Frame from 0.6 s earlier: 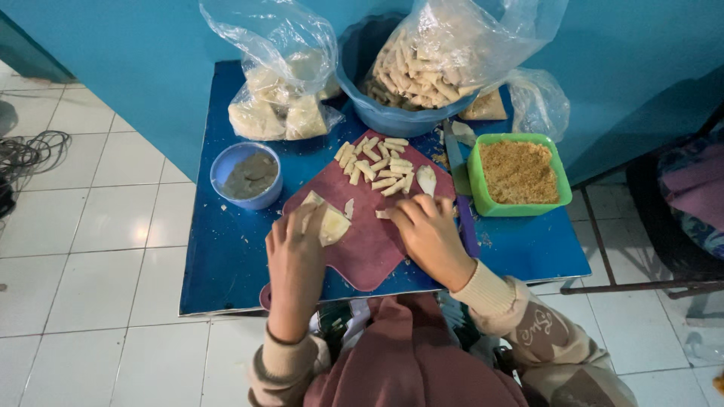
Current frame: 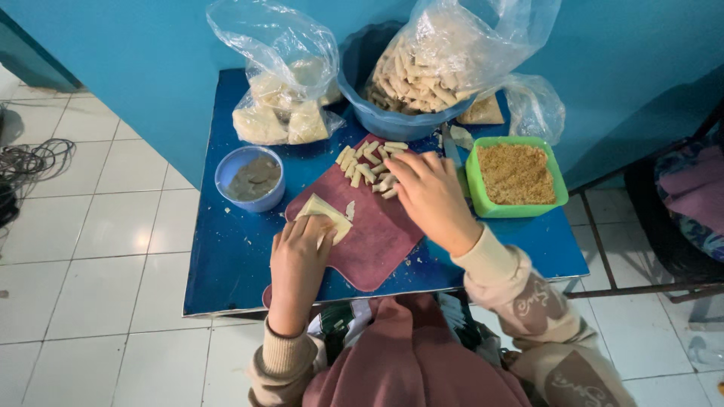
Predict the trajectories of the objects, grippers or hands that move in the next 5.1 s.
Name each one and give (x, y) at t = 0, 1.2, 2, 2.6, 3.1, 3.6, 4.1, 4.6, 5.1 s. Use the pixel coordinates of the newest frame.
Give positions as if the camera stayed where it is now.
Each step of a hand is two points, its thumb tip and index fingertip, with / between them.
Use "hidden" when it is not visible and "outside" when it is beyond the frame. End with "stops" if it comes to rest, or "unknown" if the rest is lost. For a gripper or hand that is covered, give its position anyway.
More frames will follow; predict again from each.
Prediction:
thin triangular pastry wrapper: hidden (322, 216) (290, 216) (388, 221) (393, 232) stops
white plastic spoon: (428, 190) (428, 190) (428, 190) (428, 189) (414, 210) (407, 217) (431, 187) stops
left hand: (333, 232)/(326, 226) (334, 222)/(329, 221) (274, 219)/(273, 213) (392, 231)/(384, 231) (385, 249)/(383, 244) (388, 251)/(386, 247) (386, 248)/(385, 245) (377, 239)/(370, 237) (375, 240)/(371, 234)
right hand: (398, 189)/(390, 166) (362, 238)/(348, 221) (361, 242)/(342, 222) (433, 202)/(441, 176) (440, 231)/(413, 211) (416, 234)/(397, 214) (444, 209)/(440, 197) (449, 201)/(451, 197) (498, 194)/(498, 191)

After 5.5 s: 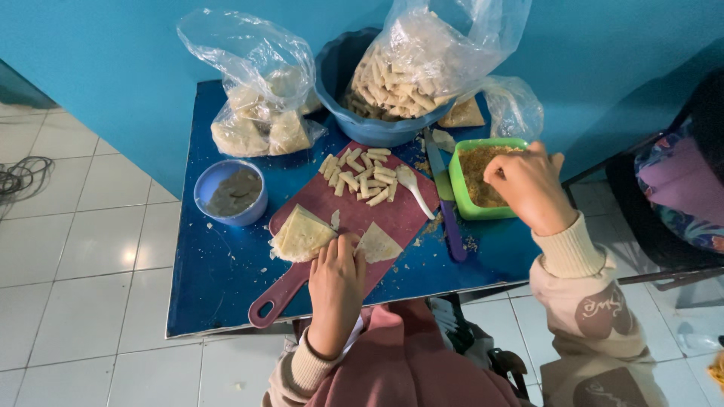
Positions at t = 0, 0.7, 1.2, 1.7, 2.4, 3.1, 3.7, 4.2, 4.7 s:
left hand: (361, 250)/(355, 242) (374, 259)/(357, 238) (364, 253)/(356, 238) (363, 251)/(357, 236) (367, 252)/(364, 241) (373, 253)/(370, 247) (374, 263)/(369, 251) (369, 247)/(365, 245) (372, 244)/(370, 241)
right hand: (488, 178)/(487, 182) (379, 255)/(374, 242) (373, 253)/(370, 244) (380, 252)/(379, 244) (395, 248)/(401, 240) (385, 249)/(388, 241) (389, 259)/(381, 247) (381, 255)/(380, 246) (380, 245)/(384, 237)

